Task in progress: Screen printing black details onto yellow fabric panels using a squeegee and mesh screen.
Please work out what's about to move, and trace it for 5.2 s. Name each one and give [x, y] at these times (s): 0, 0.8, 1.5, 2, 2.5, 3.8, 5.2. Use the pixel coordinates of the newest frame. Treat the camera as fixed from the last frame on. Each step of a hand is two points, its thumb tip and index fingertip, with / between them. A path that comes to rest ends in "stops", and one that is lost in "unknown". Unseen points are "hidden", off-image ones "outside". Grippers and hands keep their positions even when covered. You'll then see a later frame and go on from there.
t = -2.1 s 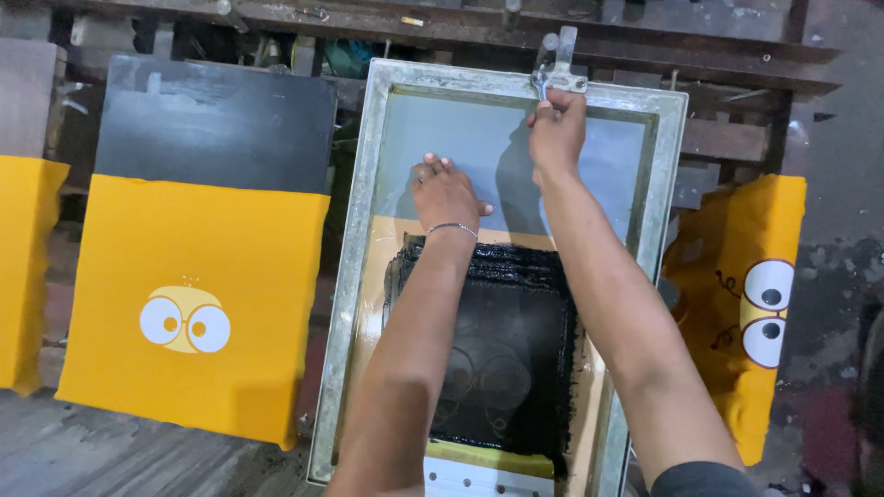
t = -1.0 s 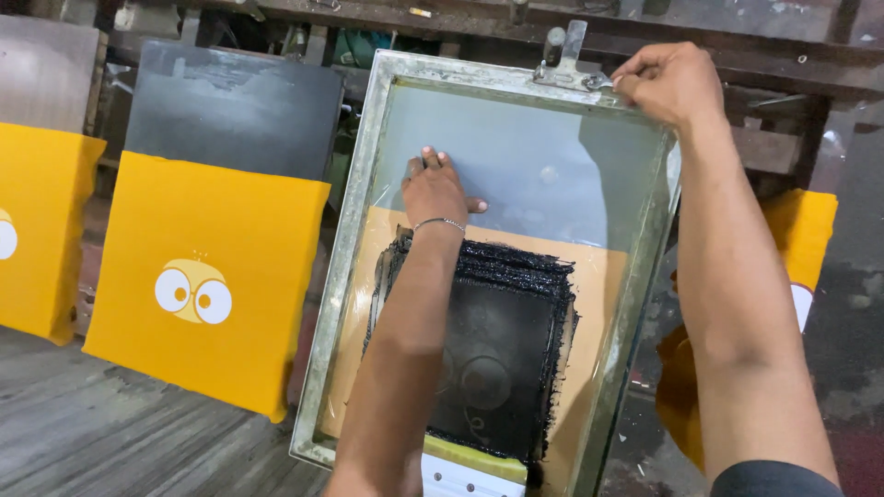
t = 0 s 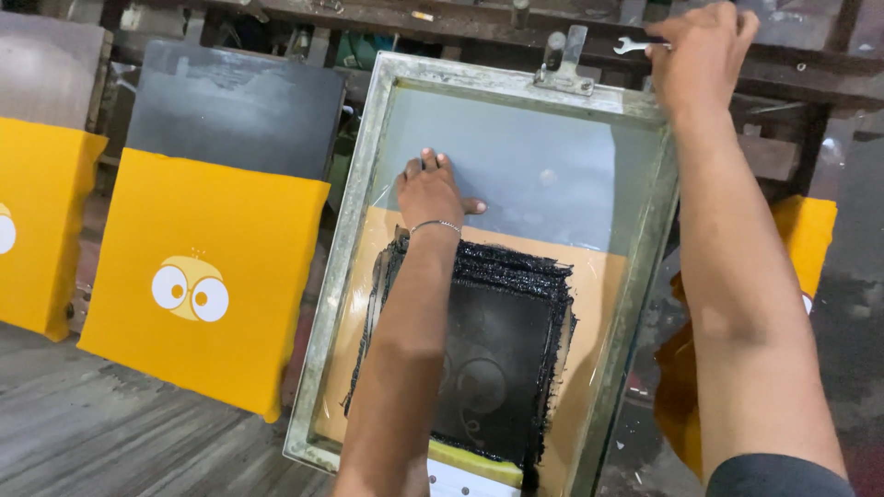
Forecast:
metal-framed mesh printing screen: [481, 279] [482, 269] [463, 281] [453, 288] stops
aluminium squeegee with yellow blade: [474, 478] [474, 478] [474, 478] [481, 450] [507, 397] [477, 461] [471, 452]
left hand: [484, 206]/[440, 152] [299, 359]/[298, 342] [305, 365]/[315, 360] outside/[396, 491] [393, 421]/[416, 405] [381, 456]/[394, 452] [387, 437]/[396, 431]
right hand: [654, 45]/[655, 35] [603, 478]/[603, 461] [597, 473]/[606, 454] outside/[542, 475] [495, 461]/[494, 430] [471, 494]/[464, 481] [472, 469]/[467, 465]

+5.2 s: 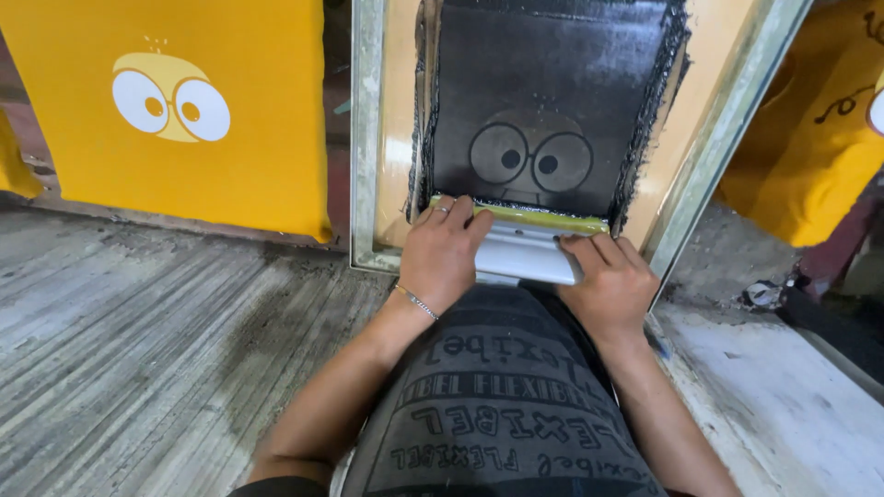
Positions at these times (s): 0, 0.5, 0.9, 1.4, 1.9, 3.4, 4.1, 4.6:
metal-framed mesh printing screen: [555, 21] [555, 21] outside [549, 12] [509, 72] [524, 29] [509, 20] [527, 7]
aluminium squeegee with yellow blade: [519, 248] [537, 233] [677, 165] [700, 176] [628, 178] [584, 159] [581, 157] [515, 74]
left hand: [472, 230]/[483, 222] [507, 296]/[482, 215] [365, 170]/[359, 170] [310, 179]/[316, 184] [316, 191]/[324, 198] [338, 172]/[329, 215] [333, 167]/[322, 203] [397, 53]/outside
right hand: [568, 246]/[564, 243] [584, 281]/[596, 262] [647, 238]/[673, 221] [653, 243]/[665, 232] [639, 258]/[668, 217] [624, 249]/[622, 218] [619, 245]/[622, 215] [586, 110]/[604, 86]

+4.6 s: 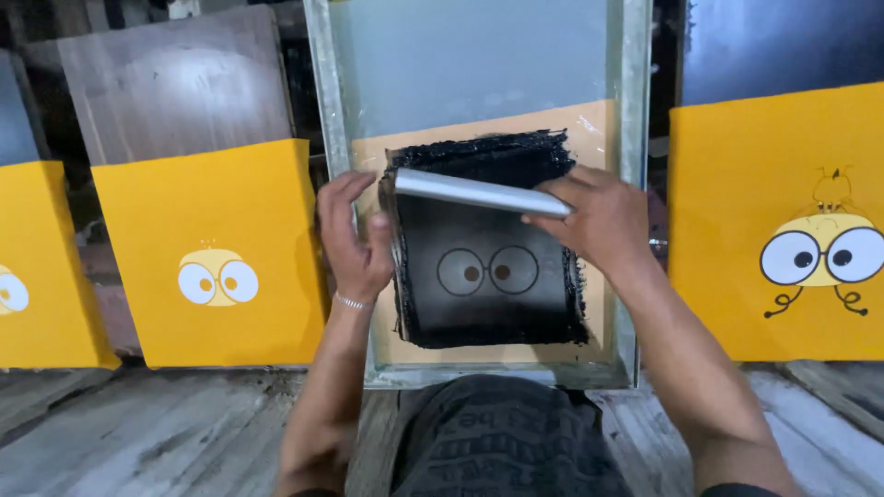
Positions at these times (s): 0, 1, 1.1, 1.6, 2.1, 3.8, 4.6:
aluminium squeegee with yellow blade: [481, 196] [467, 210] [468, 208] [489, 182] [484, 181] [480, 185] [493, 180]
left hand: [378, 216]/[374, 178] [423, 235]/[437, 198] [421, 235]/[438, 198] [446, 208]/[439, 184] [444, 208]/[439, 185] [445, 209]/[436, 188] [440, 200]/[434, 181]
right hand: [531, 215]/[538, 196] [524, 220]/[522, 194] [522, 222]/[518, 193] [526, 189]/[529, 172] [522, 188]/[525, 174] [511, 196]/[513, 186] [591, 228]/[612, 198]

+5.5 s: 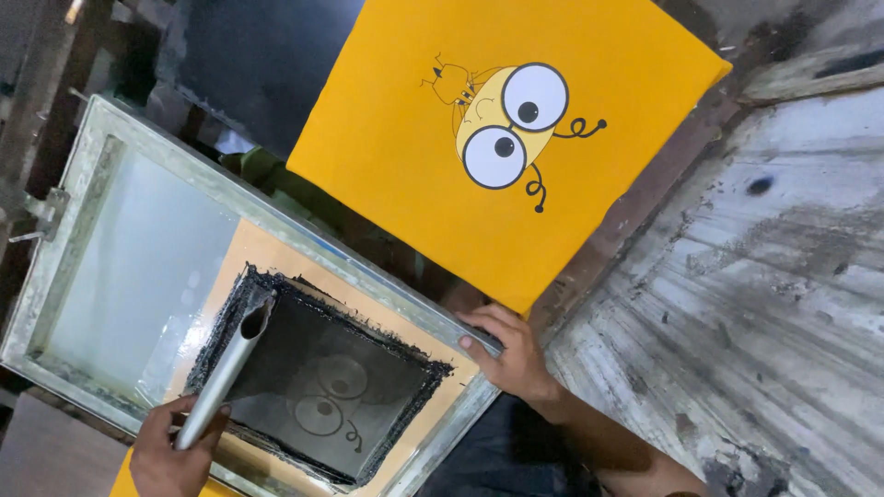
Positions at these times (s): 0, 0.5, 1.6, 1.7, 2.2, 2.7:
metal-framed mesh printing screen: [235, 324] [232, 308] [230, 302] [231, 302] [232, 302] [221, 327]
aluminium squeegee with yellow blade: [224, 373] [229, 371] [231, 378] [231, 378] [231, 378] [245, 375]

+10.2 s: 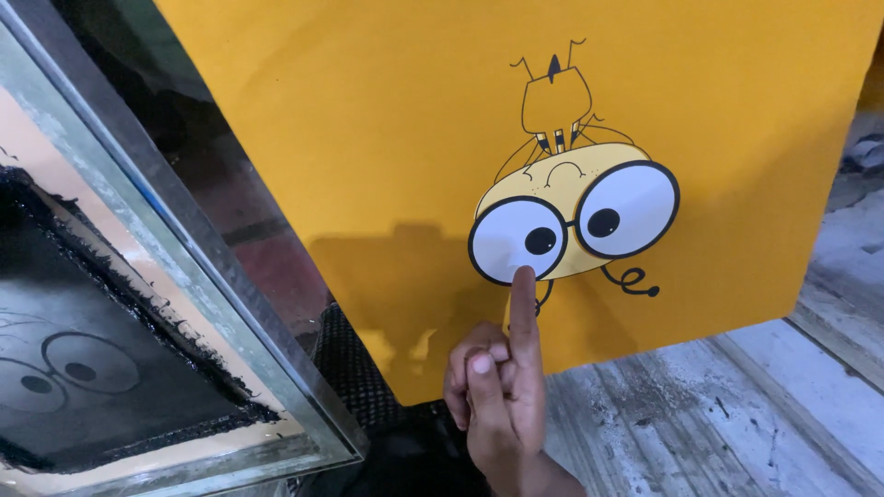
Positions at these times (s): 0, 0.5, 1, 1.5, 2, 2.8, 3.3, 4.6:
right hand: [482, 352]/[526, 276] [494, 356]/[541, 276] outside/[285, 441] [290, 465]/[281, 408] outside/[265, 429] outside/[253, 449] outside/[249, 455] outside/[272, 444]

